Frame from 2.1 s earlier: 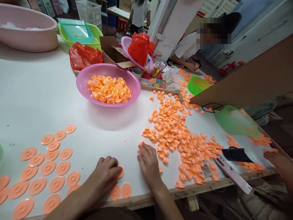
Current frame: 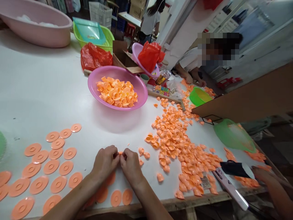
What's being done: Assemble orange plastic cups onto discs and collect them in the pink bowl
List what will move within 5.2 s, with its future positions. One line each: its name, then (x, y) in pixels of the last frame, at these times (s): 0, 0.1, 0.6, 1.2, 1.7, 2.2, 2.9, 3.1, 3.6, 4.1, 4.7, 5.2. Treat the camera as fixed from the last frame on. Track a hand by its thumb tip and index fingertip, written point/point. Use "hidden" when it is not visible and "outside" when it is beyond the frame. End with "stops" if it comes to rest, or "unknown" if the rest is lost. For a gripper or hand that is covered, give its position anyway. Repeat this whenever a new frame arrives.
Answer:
orange plastic disc: (111, 178) (111, 178) (111, 178) (120, 162) (121, 159) (124, 147) hidden hidden hidden hidden hidden hidden
orange plastic cup: (141, 163) (141, 163) (142, 163) (125, 167) (122, 159) (124, 147) hidden hidden hidden hidden hidden hidden
orange plastic disc: (102, 194) (102, 194) (102, 194) (102, 194) (102, 194) (102, 194) (109, 183) (117, 160) (116, 160) (118, 155) hidden hidden
orange plastic cup: hidden hidden hidden hidden (142, 163) (140, 165) (138, 168) (128, 167) (118, 159) (119, 155) hidden hidden
orange plastic disc: (127, 196) (127, 196) (127, 196) (127, 196) (127, 196) (127, 196) (127, 196) (127, 196) (127, 196) (127, 196) (127, 196) (127, 157)
orange plastic cup: hidden hidden hidden hidden hidden hidden hidden hidden hidden hidden (153, 166) (147, 166)
left hand: (116, 155)/(116, 160) (116, 156)/(116, 161) (122, 138)/(125, 134) (118, 164)/(122, 160) (118, 160)/(118, 164) (120, 143)/(119, 149) (105, 180)/(109, 183) (114, 165)/(118, 160) (116, 161)/(118, 159) (114, 158)/(112, 164) (131, 174)/(138, 171) (126, 163)/(128, 158)
right hand: (124, 155)/(122, 160) (125, 155)/(123, 161) (143, 156)/(139, 150) (128, 163)/(126, 163) (124, 161)/(125, 165) (135, 162)/(131, 158) (138, 165)/(138, 165) (131, 163)/(131, 164) (122, 158)/(122, 161) (120, 157)/(118, 162) (150, 165)/(150, 166) (146, 162)/(144, 160)

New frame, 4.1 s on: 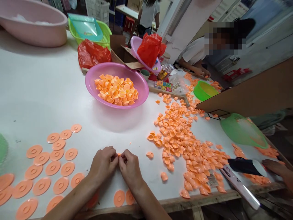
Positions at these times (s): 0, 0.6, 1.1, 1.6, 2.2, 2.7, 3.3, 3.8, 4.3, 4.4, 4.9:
orange plastic disc: (130, 197) (130, 197) (128, 156) (128, 157) (129, 158) (129, 154) hidden hidden hidden hidden hidden
orange plastic cup: hidden (156, 165) (149, 165) (133, 160) (130, 159) (130, 153) hidden hidden hidden hidden hidden
orange plastic disc: (119, 198) (119, 198) (119, 198) (119, 198) (119, 198) (119, 198) (119, 198) (124, 185) (126, 168) (125, 168) (126, 164)
orange plastic cup: hidden hidden hidden hidden hidden hidden (152, 138) (141, 166) (127, 169) (126, 169) (127, 164)
left hand: (115, 158)/(113, 164) (132, 175)/(139, 172) (127, 162)/(129, 157) (126, 159)/(128, 158) (128, 158)/(129, 159) (126, 155)/(125, 161) (124, 106)/(124, 105) (118, 186)/(123, 188) (124, 168)/(126, 168) (125, 170)/(128, 168) (125, 166)/(123, 170)
right hand: (121, 157)/(119, 162) (153, 164)/(153, 165) (148, 162)/(146, 160) (135, 158)/(134, 156) (133, 156)/(131, 156) (133, 155)/(130, 158) (154, 138)/(150, 136) (142, 163)/(141, 165) (129, 166)/(130, 172) stops

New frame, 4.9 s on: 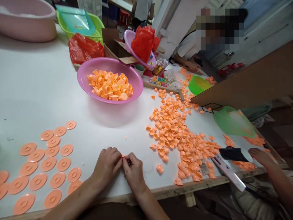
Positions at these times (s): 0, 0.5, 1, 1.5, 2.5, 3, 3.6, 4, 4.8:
orange plastic disc: (123, 156) (124, 156) (119, 137) hidden hidden hidden hidden hidden hidden
orange plastic cup: (123, 156) (123, 158) (117, 137) hidden hidden hidden hidden hidden hidden
orange plastic disc: (87, 197) (87, 197) (87, 197) (87, 193) (121, 157) (120, 157) hidden hidden hidden
orange plastic cup: hidden hidden (143, 140) (130, 158) (123, 156) (121, 156) hidden hidden hidden
orange plastic disc: (70, 125) (70, 125) (70, 125) (70, 125) (70, 125) (70, 125) (69, 124) (123, 156) (125, 152)
orange plastic cup: hidden hidden hidden (143, 149) (143, 149) (143, 149) (137, 150) (128, 155) (126, 152)
left hand: (122, 158)/(120, 162) (122, 155)/(120, 159) (118, 130)/(117, 134) (81, 185)/(89, 187) (120, 159)/(120, 161) (118, 154)/(118, 158) (67, 126)/(68, 123) (121, 157)/(123, 156) (123, 154)/(122, 158)
right hand: (125, 157)/(124, 162) (140, 139)/(136, 139) (147, 139)/(142, 137) (133, 155)/(131, 156) (125, 157)/(124, 161) (124, 155)/(122, 160) (140, 148)/(137, 148) (130, 154)/(130, 156) (127, 153)/(127, 158)

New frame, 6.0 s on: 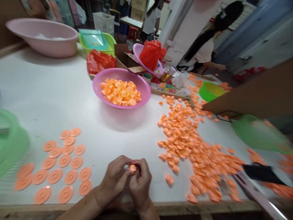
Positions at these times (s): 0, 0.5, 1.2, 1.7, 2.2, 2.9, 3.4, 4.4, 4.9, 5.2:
orange plastic disc: (75, 132) (75, 132) (75, 132) (75, 132) (111, 127) (120, 129) (121, 130) hidden hidden hidden
orange plastic cup: hidden hidden (160, 157) (165, 157) (139, 138) (122, 130) (122, 130) hidden hidden hidden
orange plastic disc: (80, 150) (93, 147) (113, 142) (129, 145) (129, 145) (129, 145) (129, 145) (134, 143) stops
orange plastic cup: hidden hidden hidden hidden hidden hidden hidden (156, 142) (139, 143) (134, 143)
orange plastic disc: (68, 149) hidden hidden (127, 149) (115, 147) (115, 147) (115, 147) hidden hidden hidden
orange plastic disc: (76, 163) (76, 163) (114, 155) (132, 161) stops
orange plastic disc: (85, 174) (85, 174) (111, 169) (131, 176) stops
orange plastic disc: hidden hidden (102, 173) (121, 176) stops
left hand: (134, 170)/(137, 166) (108, 85)/(105, 79) (115, 165)/(119, 142) (118, 158)/(122, 142) (112, 130)/(113, 127) (122, 132)/(123, 132) (119, 131)/(119, 135) (131, 146)/(136, 141) (129, 144)/(132, 142) (130, 143)/(131, 146)

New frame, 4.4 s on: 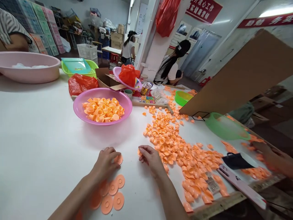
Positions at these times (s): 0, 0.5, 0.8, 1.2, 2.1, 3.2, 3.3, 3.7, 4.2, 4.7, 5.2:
orange plastic cup: (140, 153) (124, 158) (119, 159) (118, 156) hidden hidden hidden hidden hidden hidden hidden
orange plastic disc: hidden hidden hidden hidden (108, 167) (104, 165) (104, 165) (107, 163) (110, 162) (104, 159) hidden
orange plastic cup: hidden hidden hidden hidden (153, 156) (110, 164) (109, 163) (111, 162) (113, 161) (110, 158) hidden
left hand: (117, 163)/(121, 157) (114, 161)/(117, 159) (115, 160)/(116, 163) (114, 158)/(114, 162) (106, 165)/(109, 165) (104, 166)/(108, 165) (104, 165)/(108, 165) (110, 160)/(111, 160) (108, 160)/(111, 160) (110, 156)/(110, 151) (89, 179)/(98, 172)
right hand: (140, 149)/(139, 148) (124, 155)/(123, 154) (120, 157)/(120, 159) (121, 157)/(120, 160) (154, 150)/(153, 149) (114, 166)/(110, 171) (113, 167)/(109, 171) (112, 166)/(109, 169) (113, 164)/(113, 167) (107, 159)/(111, 157) (130, 122)/(131, 119)

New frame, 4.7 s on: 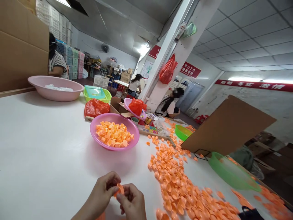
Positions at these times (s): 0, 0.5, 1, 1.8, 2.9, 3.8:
orange plastic disc: hidden outside (111, 199) (118, 200) (129, 190) hidden
orange plastic cup: hidden hidden (157, 214) (118, 198) (129, 195) hidden
left hand: (119, 188)/(119, 183) (89, 219)/(99, 212) (108, 202)/(112, 195) (115, 196)/(116, 200) (132, 200)/(133, 187) (116, 184)/(119, 183)
right hand: (115, 192)/(117, 191) (141, 151)/(141, 148) (162, 215)/(153, 210) (122, 197)/(123, 199) (134, 194)/(131, 188) (135, 149)/(136, 140)

